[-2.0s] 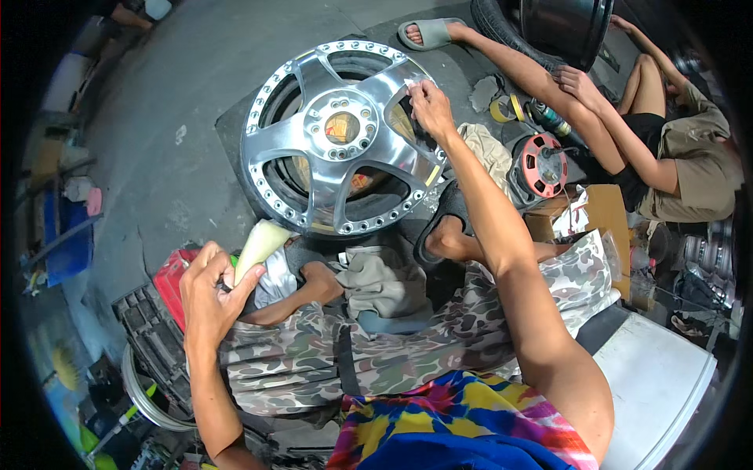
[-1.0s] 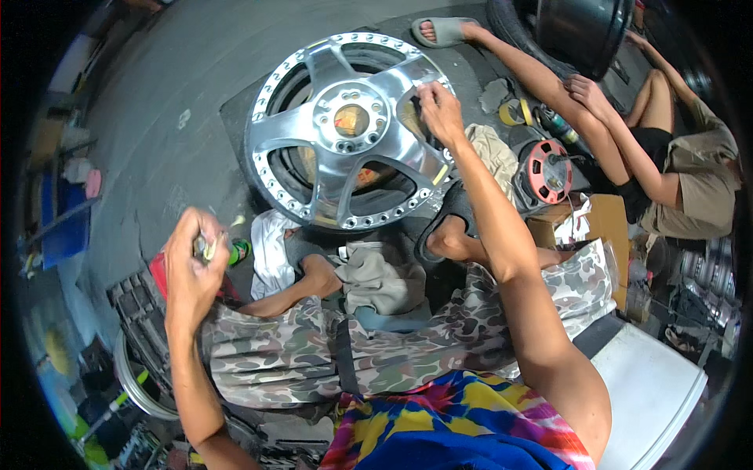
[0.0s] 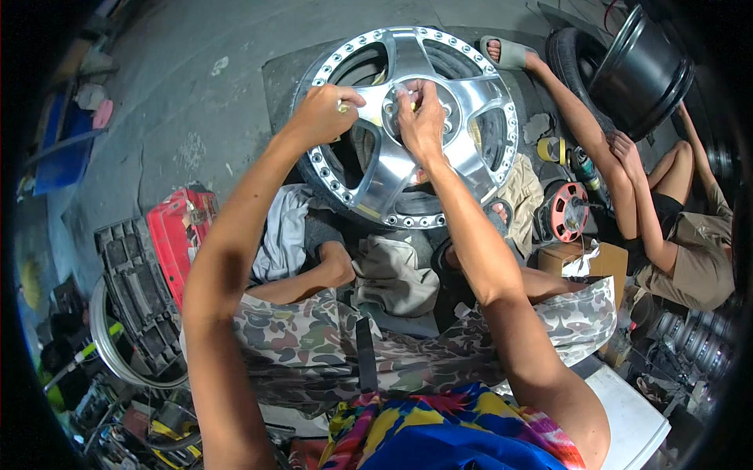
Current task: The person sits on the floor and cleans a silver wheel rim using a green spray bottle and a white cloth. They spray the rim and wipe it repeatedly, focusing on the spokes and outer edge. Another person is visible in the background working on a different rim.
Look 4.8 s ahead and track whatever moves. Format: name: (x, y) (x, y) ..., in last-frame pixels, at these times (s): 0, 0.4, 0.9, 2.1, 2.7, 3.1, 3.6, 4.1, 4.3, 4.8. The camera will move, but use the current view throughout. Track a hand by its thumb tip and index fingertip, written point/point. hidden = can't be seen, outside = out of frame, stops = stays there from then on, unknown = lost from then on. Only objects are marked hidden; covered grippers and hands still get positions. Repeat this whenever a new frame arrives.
crumpled masking tape wad: (344, 107) (361, 102) hidden hidden hidden (245, 97) (234, 127) (241, 144) (235, 144) (268, 143)
masking tape strip: hidden hidden hidden hidden (364, 111) (355, 110) (359, 104) (300, 103) (246, 131) (274, 184)
small blade with taped handle: (411, 96) (406, 94) (404, 96) (423, 96) (418, 98) (417, 98) (382, 118) hidden hidden hidden
left hand: (354, 106)/(359, 106) (382, 103)/(374, 91) (383, 107)/(384, 89) (376, 92)/(380, 83) (344, 109)/(350, 102) (276, 92)/(270, 92) (250, 132)/(247, 117) (255, 138)/(257, 119) (243, 118)/(258, 133) (283, 139)/(286, 148)
right hand: (401, 93)/(406, 90) (400, 94)/(407, 85) (397, 97)/(401, 87) (411, 89)/(416, 82) (406, 91)/(410, 86) (398, 92)/(407, 86) (371, 118)/(383, 116) (275, 133)/(285, 129) (242, 178)/(243, 163) (297, 214)/(285, 195)

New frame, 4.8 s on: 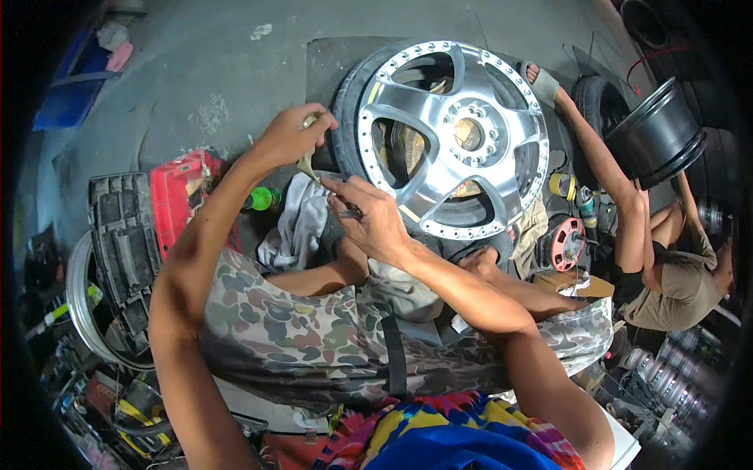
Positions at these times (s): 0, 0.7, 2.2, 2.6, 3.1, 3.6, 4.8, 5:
green plastic bottle: (262, 199) (262, 199) (262, 199) (262, 199) (252, 194) (206, 216) hidden outside
white cloth: (296, 223) (296, 223) (296, 223) (296, 223) (296, 223) (292, 219) (469, 368) (482, 379)
crumpled masking tape wad: (311, 123) (325, 138) hidden hidden hidden hidden hidden hidden
masking tape strip: (308, 167) (334, 156) hidden hidden hidden hidden hidden hidden
left hand: (330, 122)/(328, 132) (335, 108)/(335, 120) (267, 282)/(257, 256) (269, 232)/(261, 222) (258, 191)/(249, 184) (229, 206)/(220, 192) outside/(443, 462) (402, 458)/(434, 445)
right hand: (335, 204)/(326, 181) (376, 228)/(382, 203) (447, 280)/(445, 267) (426, 271)/(429, 254) (405, 270)/(406, 263) (302, 189)/(308, 192) (443, 294)/(416, 286) (471, 281)/(458, 281)

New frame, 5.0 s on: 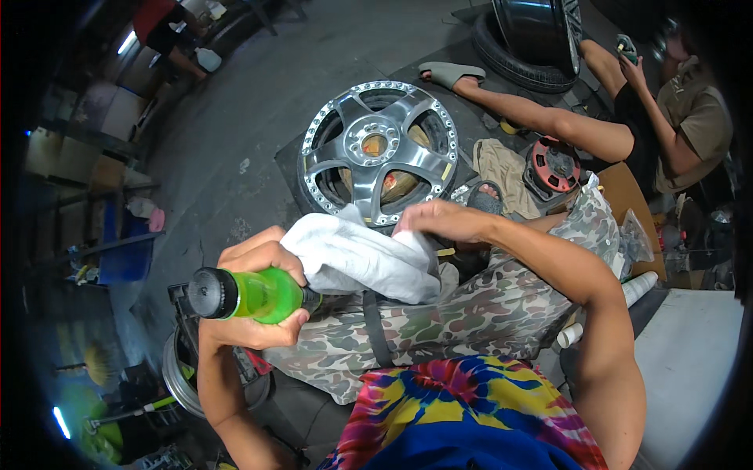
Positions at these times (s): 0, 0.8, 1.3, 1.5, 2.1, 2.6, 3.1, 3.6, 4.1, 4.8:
green plastic bottle: (259, 295) (322, 261) (285, 220) (278, 223) (278, 217) (305, 214) (300, 204) (288, 176) (316, 212) (345, 240)
white cloth: (362, 256) (473, 191) (457, 192) (455, 197) (393, 232) (454, 201) (429, 199) (408, 197) (358, 197) (370, 223)
left hand: (303, 316)/(295, 281) (343, 285)/(352, 246) (307, 235)/(303, 220) (301, 236)/(297, 225) (299, 224)/(295, 217) (318, 217)/(314, 218) (313, 205)/(311, 205) (301, 179)/(298, 172) (327, 231)/(324, 216) (359, 268)/(349, 241)
right hand: (407, 226)/(402, 233) (560, 126)/(504, 121) (459, 162)/(452, 149) (454, 168)/(455, 157) (384, 224)/(397, 223) (459, 160)/(456, 150) (444, 200)/(445, 194) (427, 225)/(427, 214) (418, 216)/(403, 194) (424, 235)/(412, 217)

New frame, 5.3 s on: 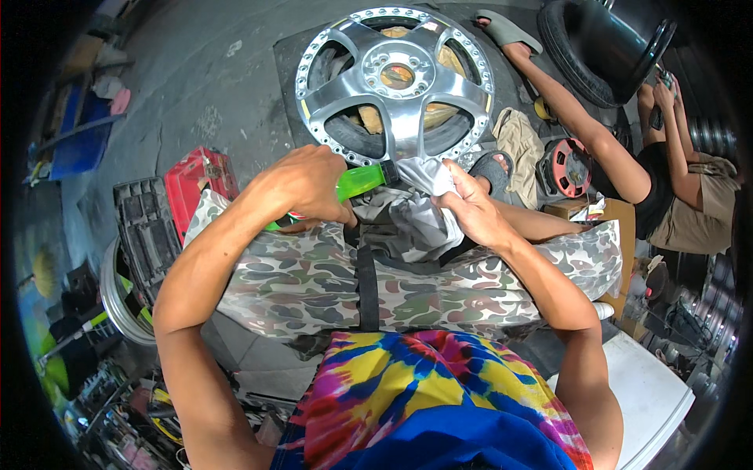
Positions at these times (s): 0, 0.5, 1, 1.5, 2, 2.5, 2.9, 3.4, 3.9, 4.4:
green plastic bottle: (345, 188) (350, 190) (277, 132) (252, 137) (258, 120) (257, 123) (256, 124) stops
white cloth: (426, 203) (424, 204) (439, 179) (446, 178) (441, 183) stops
left hand: (344, 221)/(325, 195) (352, 216)/(356, 194) (289, 154)/(286, 132) (271, 157)/(270, 138) (280, 138)/(279, 120) (278, 141)/(276, 124) (274, 145)/(276, 126) stops
right hand: (435, 198)/(422, 175) (438, 200)/(426, 186) (452, 144)/(439, 140) (454, 149)/(444, 144) (434, 156)/(418, 150) (445, 154)/(432, 150) (447, 147)/(434, 147) (446, 147)/(434, 144) (445, 146)/(433, 142) (454, 157)/(440, 153)

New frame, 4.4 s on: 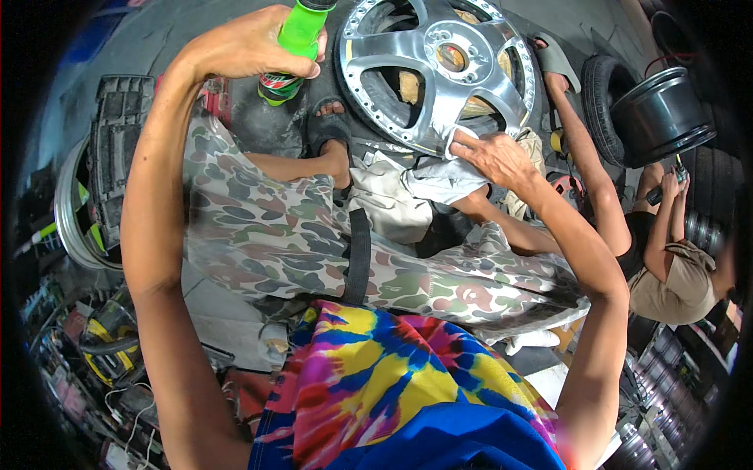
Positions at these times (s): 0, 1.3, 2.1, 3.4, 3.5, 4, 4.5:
green plastic bottle: (295, 45) (297, 47) (234, 62) (269, 42) (273, 39) (279, 48) (276, 49)
white cloth: (447, 173) (443, 167) (453, 168) (450, 166) (459, 150) (468, 148) (447, 163)
left hand: (310, 72)/(319, 52) (306, 77)/(314, 57) (249, 71)/(252, 60) (285, 68)/(293, 49) (287, 72)/(296, 55) (289, 85)/(296, 66) (291, 85)/(292, 67)
right hand: (471, 152)/(458, 144) (450, 136)/(449, 126) (470, 138)/(466, 122) (467, 124)/(458, 112) (469, 108)/(460, 91) (488, 101)/(481, 87) (458, 134)/(452, 121)

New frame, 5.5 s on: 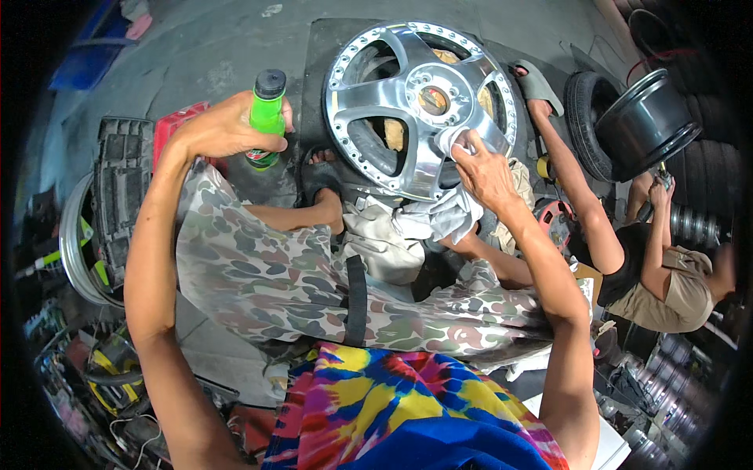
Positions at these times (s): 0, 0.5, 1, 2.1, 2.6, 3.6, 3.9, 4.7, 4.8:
green plastic bottle: (266, 119) (266, 119) (236, 104) (237, 150) (233, 156) stops
white cloth: (447, 204) (435, 209) (432, 210) (426, 203) (391, 196) (317, 190) stops
left hand: (282, 147)/(282, 128) (280, 150)/(283, 129) (254, 120)/(256, 107) (259, 150)/(251, 147) (267, 189)/(265, 183) (276, 294)/(283, 255) outside/(508, 462) (365, 192)/(360, 173) (371, 190)/(363, 174)
right hand: (454, 166)/(454, 157) (435, 172)/(441, 168) (435, 177)/(440, 170) (429, 160)/(436, 159) (379, 166)/(384, 160) (415, 232)/(415, 226) (406, 233)/(408, 225) (497, 188)/(490, 191) (493, 186)/(487, 188)

